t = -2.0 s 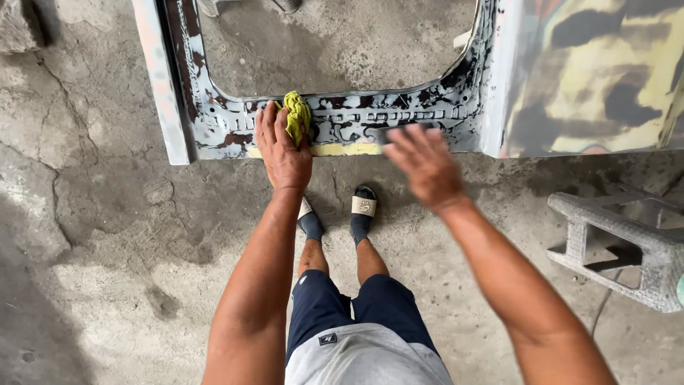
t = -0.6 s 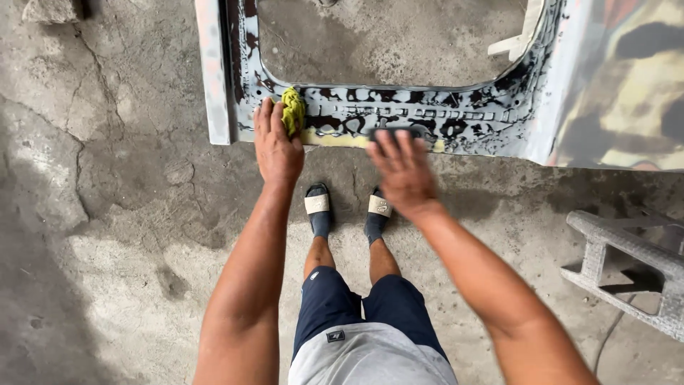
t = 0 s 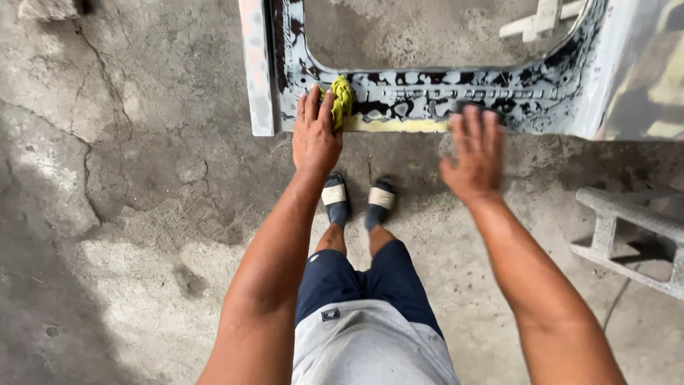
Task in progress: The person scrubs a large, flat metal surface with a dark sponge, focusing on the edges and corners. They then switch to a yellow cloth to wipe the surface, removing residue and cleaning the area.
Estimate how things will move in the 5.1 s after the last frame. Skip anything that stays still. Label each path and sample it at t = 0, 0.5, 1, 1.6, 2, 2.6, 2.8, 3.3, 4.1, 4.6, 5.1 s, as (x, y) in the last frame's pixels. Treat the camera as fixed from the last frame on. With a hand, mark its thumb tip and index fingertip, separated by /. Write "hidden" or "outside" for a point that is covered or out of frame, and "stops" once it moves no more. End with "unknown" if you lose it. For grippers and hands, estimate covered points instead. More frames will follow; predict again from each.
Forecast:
yellow cloth: (340, 102) (310, 99) (310, 101) (309, 101) (307, 102) (308, 99) (308, 99) (308, 101) (307, 102) stops
dark rectangular sanding sponge: (477, 111) (468, 113) (410, 118) (353, 134) (489, 125) (483, 112) (419, 111) (491, 127) (437, 119) (477, 122) (347, 127)
left hand: (337, 128)/(330, 92) (298, 125)/(298, 90) (296, 127)/(299, 91) (295, 123)/(298, 92) (296, 126)/(297, 91) (298, 126)/(294, 88) (299, 127)/(295, 90) (301, 127)/(295, 89) (298, 128)/(296, 93) (293, 125)/(294, 92) (291, 127)/(292, 96)
right hand: (448, 155)/(456, 114) (447, 154)/(451, 118) (399, 159)/(387, 125) (351, 179)/(339, 140) (446, 159)/(467, 116) (443, 152)/(451, 110) (391, 155)/(397, 109) (452, 162)/(468, 126) (405, 161)/(419, 118) (441, 165)/(451, 123) (338, 166)/(329, 129)

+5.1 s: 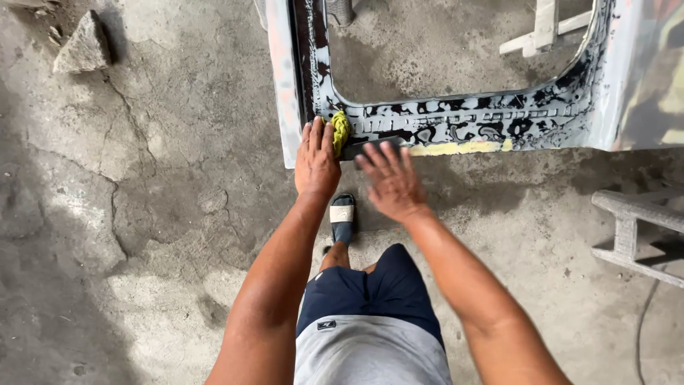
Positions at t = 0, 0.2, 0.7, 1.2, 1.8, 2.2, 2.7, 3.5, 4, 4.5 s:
yellow cloth: (339, 132) (337, 130) (334, 130) (357, 111) (338, 119) (335, 121) (338, 120) (332, 122) (334, 121) (374, 127)
dark rectangular sanding sponge: (378, 149) (503, 126) (385, 121) (457, 137) (454, 108) (447, 127) (406, 141) (516, 141) (489, 152) (455, 164)
left hand: (327, 152)/(328, 124) (328, 155)/(326, 123) (325, 152)/(324, 121) (367, 127)/(356, 104) (342, 143)/(344, 120) (344, 148)/(344, 123) (348, 146)/(346, 123) (343, 148)/(341, 124) (344, 145)/(343, 123) (374, 146)/(372, 125)
right hand: (371, 184)/(362, 151) (453, 154)/(478, 121) (370, 159)/(368, 122) (434, 171)/(440, 141) (422, 128)/(444, 96) (433, 162)/(429, 132) (400, 167)/(394, 144) (489, 166)/(502, 138) (484, 159)/(478, 148) (459, 163)/(457, 154)

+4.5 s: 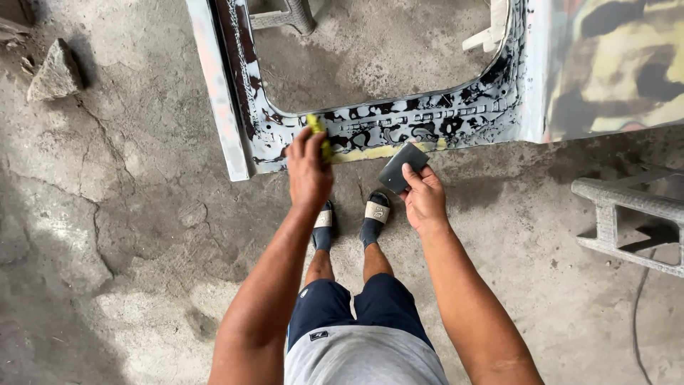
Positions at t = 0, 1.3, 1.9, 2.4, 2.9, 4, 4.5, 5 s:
yellow cloth: (320, 136) (338, 140) (337, 141) (334, 137) (335, 138) (347, 134) (350, 134) (351, 130)
dark rectangular sanding sponge: (403, 168) (390, 171) (430, 162) (441, 161) (441, 163) (451, 146) (469, 143) (476, 139)
left hand: (322, 155)/(317, 134) (337, 166)/(342, 135) (338, 165)/(342, 136) (336, 165)/(339, 135) (336, 165)/(338, 135) (355, 152)/(347, 128) (357, 158)/(352, 131) (357, 159)/(353, 128)
right hand: (407, 167)/(405, 157) (390, 164)/(399, 163) (430, 151)/(436, 157) (440, 150)/(446, 157) (441, 150)/(447, 158) (452, 135)/(458, 139) (471, 132)/(469, 142) (476, 134)/(476, 140)

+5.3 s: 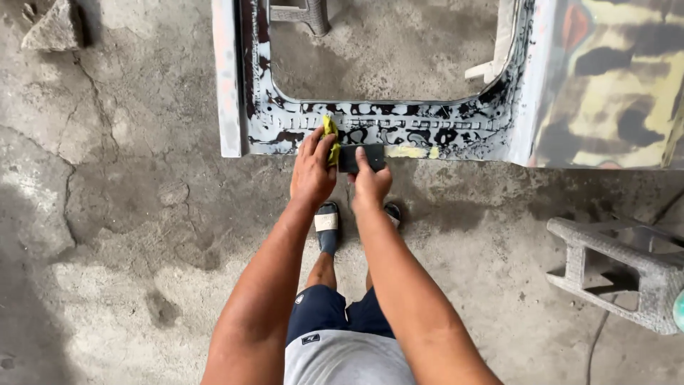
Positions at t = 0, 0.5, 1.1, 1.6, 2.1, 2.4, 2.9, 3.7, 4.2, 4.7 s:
dark rectangular sanding sponge: (361, 158) (363, 160) (384, 160) (364, 159) (368, 158) (450, 162) (433, 162) (372, 157) (398, 155) (380, 155)
right hand: (364, 148)/(372, 157) (367, 150)/(373, 155) (384, 151)/(392, 157) (370, 151)/(379, 158) (375, 151)/(384, 156) (447, 153)/(451, 162) (432, 152)/(437, 162) (379, 152)/(391, 154) (394, 149)/(394, 153) (374, 151)/(377, 156)

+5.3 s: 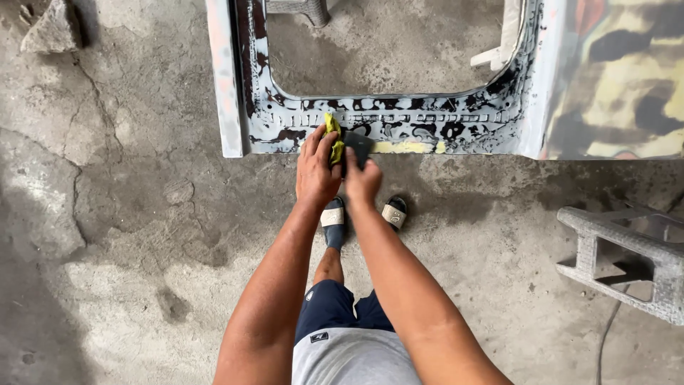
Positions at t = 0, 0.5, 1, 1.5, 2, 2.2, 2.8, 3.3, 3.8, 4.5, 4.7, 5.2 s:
yellow cloth: (333, 136) (311, 132) (310, 135) (308, 143) (280, 143) (277, 140) (273, 142) (272, 141) (272, 141) (479, 134) (463, 134) (320, 138)
dark rectangular sanding sponge: (355, 152) (395, 153) (403, 157) (396, 157) (410, 163) (313, 162) (343, 165) (423, 166) (448, 162) (496, 156) (507, 160) (500, 158)
left hand: (332, 161)/(331, 132) (315, 159)/(310, 130) (316, 163)/(309, 131) (307, 167)/(307, 138) (282, 165)/(280, 139) (281, 167)/(277, 138) (276, 172)/(273, 139) (275, 170)/(271, 138) (280, 166)/(274, 138) (463, 162)/(477, 139) (443, 154)/(463, 136) (324, 159)/(318, 133)
right hand: (348, 149)/(349, 163) (388, 149)/(386, 161) (400, 152)/(400, 163) (391, 151)/(390, 163) (407, 156)/(404, 166) (310, 159)/(314, 170) (336, 160)/(339, 168) (421, 161)/(419, 168) (436, 155)/(434, 166) (495, 149)/(490, 159) (506, 150)/(500, 161) (500, 149)/(492, 165)

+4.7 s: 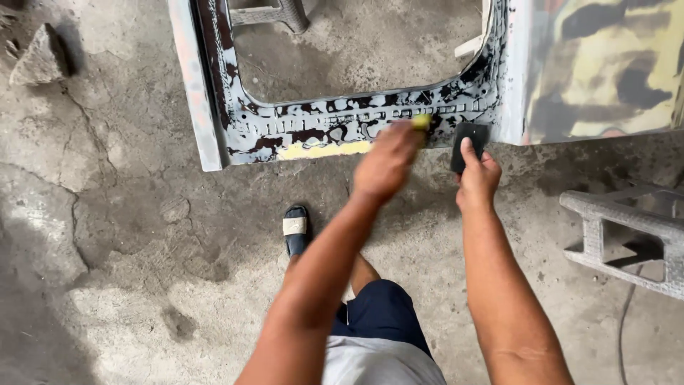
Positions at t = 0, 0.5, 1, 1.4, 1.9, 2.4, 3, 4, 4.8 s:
yellow cloth: (420, 126) (280, 145) (285, 145) (287, 149) (426, 119) (494, 88) (485, 88) (514, 76) (544, 4)
dark rectangular sanding sponge: (469, 148) (464, 146) (458, 147) (418, 159) (482, 149) (547, 120) (435, 105) (470, 75) (477, 120)
left hand: (404, 148)/(421, 128) (288, 166)/(277, 141) (294, 167)/(282, 140) (296, 170)/(285, 145) (431, 135)/(428, 106) (498, 109)/(496, 74) (442, 102)/(444, 107) (475, 81)/(461, 66) (479, 123)/(468, 114)
right hand: (466, 138)/(463, 149) (462, 138)/(458, 155) (456, 140)/(456, 157) (418, 155)/(419, 167) (480, 144)/(475, 149) (546, 119)/(548, 117) (484, 137)/(493, 95) (526, 84)/(524, 76) (538, 33)/(545, 8)

